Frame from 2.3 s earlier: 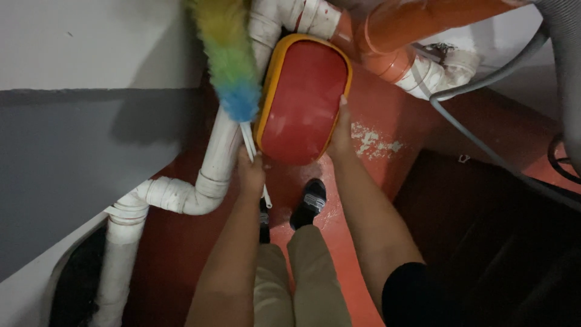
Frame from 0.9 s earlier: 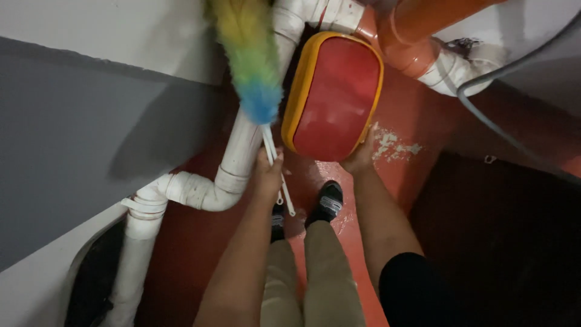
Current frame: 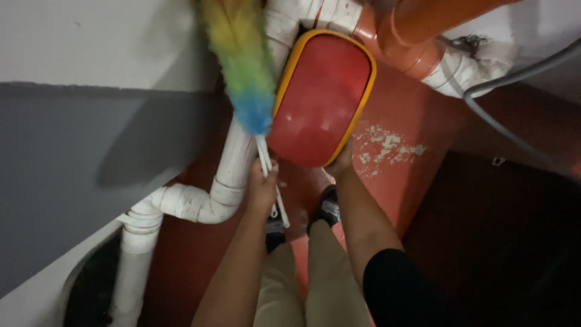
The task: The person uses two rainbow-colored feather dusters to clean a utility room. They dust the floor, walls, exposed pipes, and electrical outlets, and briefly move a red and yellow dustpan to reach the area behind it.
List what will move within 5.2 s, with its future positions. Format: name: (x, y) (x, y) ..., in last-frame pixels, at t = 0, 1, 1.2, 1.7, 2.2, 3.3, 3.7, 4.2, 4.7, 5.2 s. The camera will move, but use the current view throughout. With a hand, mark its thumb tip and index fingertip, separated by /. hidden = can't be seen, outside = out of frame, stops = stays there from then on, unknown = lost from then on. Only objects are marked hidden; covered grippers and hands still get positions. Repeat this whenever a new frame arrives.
rainbow feather duster: (247, 91) (306, 151) (361, 154) (428, 189) (452, 183) (460, 187) (467, 189) (453, 200) (453, 249) outside
rainbow feather duster: (253, 94) (313, 158) (369, 164) (531, 218) (539, 150) (567, 144) (506, 144) (539, 150) (524, 221) outside
left hand: (273, 166)/(273, 163) (319, 281)/(311, 263) (348, 275)/(341, 262) (373, 293)/(369, 279) (403, 291)/(403, 277) (426, 286)/(413, 271) (431, 292)/(415, 271) (415, 300)/(400, 280) outside/(349, 326) outside
right hand: (356, 133)/(337, 132) (304, 309)/(302, 276) (335, 317)/(333, 293) (511, 303)/(501, 291) (507, 221)/(496, 214) (530, 228)/(514, 218) (513, 225)/(503, 216) (497, 225)/(487, 218) (515, 299)/(503, 276) outside

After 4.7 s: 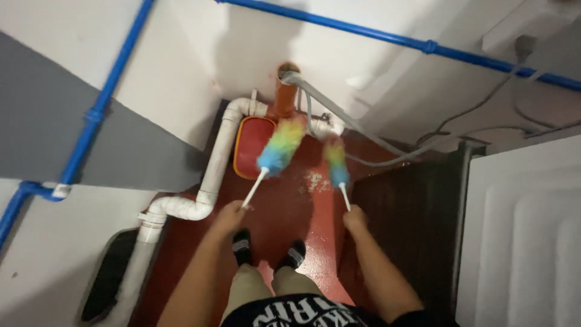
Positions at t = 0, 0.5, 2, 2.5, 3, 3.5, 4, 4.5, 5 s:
rainbow feather duster: (275, 158) (158, 163) (26, 121) outside outside outside outside hidden hidden
rainbow feather duster: (339, 173) (254, 150) (162, 6) (20, 120) outside hidden hidden outside outside
left hand: (249, 206)/(249, 203) (148, 238)/(152, 230) (102, 273)/(92, 259) (85, 318)/(70, 312) outside outside outside outside unknown
right hand: (347, 213)/(345, 207) (322, 196)/(316, 182) (262, 116)/(257, 97) (200, 162)/(178, 147) (177, 179)/(151, 169) outside unknown

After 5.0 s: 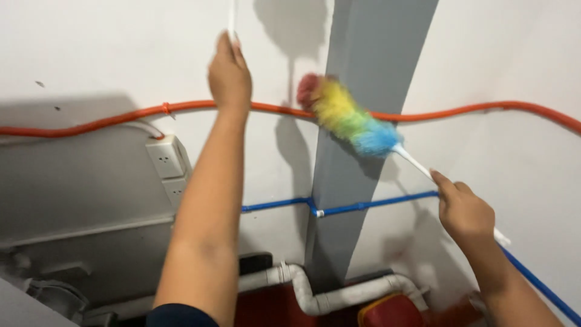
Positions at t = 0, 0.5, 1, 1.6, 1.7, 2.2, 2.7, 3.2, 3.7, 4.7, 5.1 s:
rainbow feather duster: (232, 16) (299, 114) (174, 109) (220, 135) (224, 147) (301, 175) (358, 179) (371, 214) (325, 239) (274, 226) (307, 228)
rainbow feather duster: (366, 134) (417, 8) (278, 67) (356, 108) (332, 142) (413, 180) (437, 176) (525, 164) (376, 247) (489, 223) (434, 225)
left hand: (234, 47)/(228, 38) (258, 184)/(254, 185) (186, 212)/(185, 212) (218, 220)/(216, 215) (226, 229)/(225, 228) (274, 254)/(273, 248) (320, 252)/(320, 242) (326, 267)/(325, 260) (287, 292)/(285, 288) (252, 303)/(254, 296) (287, 294)/(285, 290)
right hand: (445, 192)/(435, 171) (417, 48)/(413, 46) (365, 107)/(358, 92) (406, 171)/(401, 160) (405, 185)/(400, 173) (480, 257)/(476, 245) (477, 258)/(477, 249) (513, 240)/(516, 233) (405, 326)/(402, 317) (537, 291)/(537, 289) (468, 283)/(465, 280)

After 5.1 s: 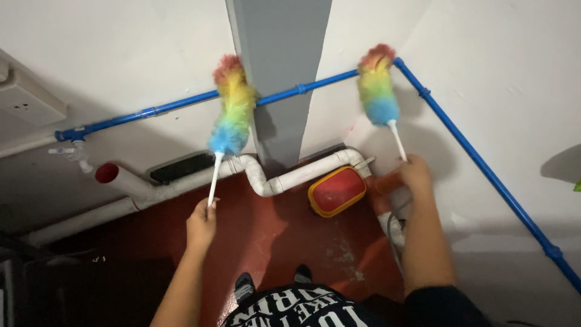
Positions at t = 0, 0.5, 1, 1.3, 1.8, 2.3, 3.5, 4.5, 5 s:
rainbow feather duster: (230, 129) (217, 130) (203, 150) (140, 167) (105, 183) (128, 181) (215, 168) (212, 187) (219, 204)
rainbow feather duster: (381, 104) (336, 134) (260, 112) (220, 152) (206, 140) (187, 165) (307, 149) (308, 171) (283, 171)
left hand: (213, 205)/(213, 200) (206, 206)/(206, 201) (188, 222)/(189, 217) (151, 247)/(153, 241) (139, 257)/(142, 252) (151, 253)/(154, 248) (205, 245)/(204, 242) (211, 253)/(211, 250) (210, 264)/(211, 263)
right hand: (404, 163)/(402, 160) (370, 198)/(371, 193) (312, 177)/(312, 171) (287, 191)/(285, 183) (256, 204)/(255, 195) (253, 206)/(251, 198) (368, 188)/(367, 183) (364, 203)/(363, 201) (313, 202)/(311, 199)

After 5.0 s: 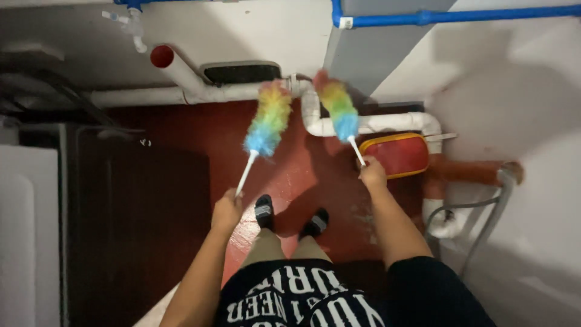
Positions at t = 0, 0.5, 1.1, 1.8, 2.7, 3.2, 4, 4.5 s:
rainbow feather duster: (263, 137) (262, 133) (260, 129) (257, 129) (289, 125) (301, 129) (311, 131) (314, 128)
rainbow feather duster: (343, 121) (341, 140) (310, 103) (299, 125) (369, 142) (386, 135) (358, 137) (420, 136)
left hand: (239, 196)/(240, 193) (232, 178)/(233, 177) (229, 168)/(231, 170) (225, 170)/(228, 171) (254, 160)/(254, 159) (268, 164)/(268, 164) (283, 170)/(281, 170) (291, 171)/(288, 170)
right hand: (364, 168)/(363, 163) (341, 180)/(345, 175) (321, 152)/(323, 144) (309, 169)/(311, 162) (357, 183)/(358, 180) (380, 173)/(380, 173) (380, 170)/(379, 173) (415, 170)/(414, 173)

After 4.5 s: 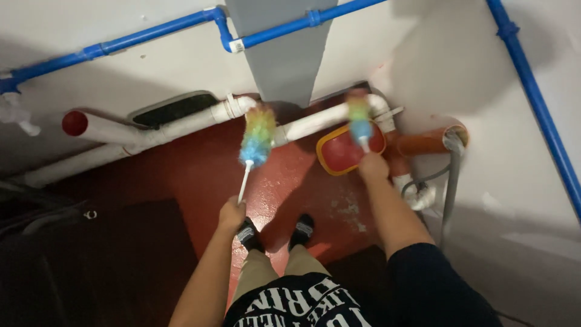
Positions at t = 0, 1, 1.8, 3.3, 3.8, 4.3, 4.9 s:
rainbow feather duster: (255, 148) (178, 173) (159, 191) (139, 177) (126, 179) (59, 255) outside
rainbow feather duster: (360, 126) (223, 126) (190, 160) (146, 76) (143, 92) (145, 124) outside
left hand: (244, 199)/(242, 198) (191, 218)/(191, 217) (174, 236)/(179, 234) (184, 209)/(185, 208) (174, 220)/(173, 217) (117, 295)/(123, 288) outside/(1, 231)
right hand: (365, 162)/(367, 164) (262, 165)/(260, 156) (233, 170)/(231, 166) (263, 111)/(245, 97) (251, 99)/(232, 91) (249, 109)/(226, 103) (67, 63)/(30, 52)

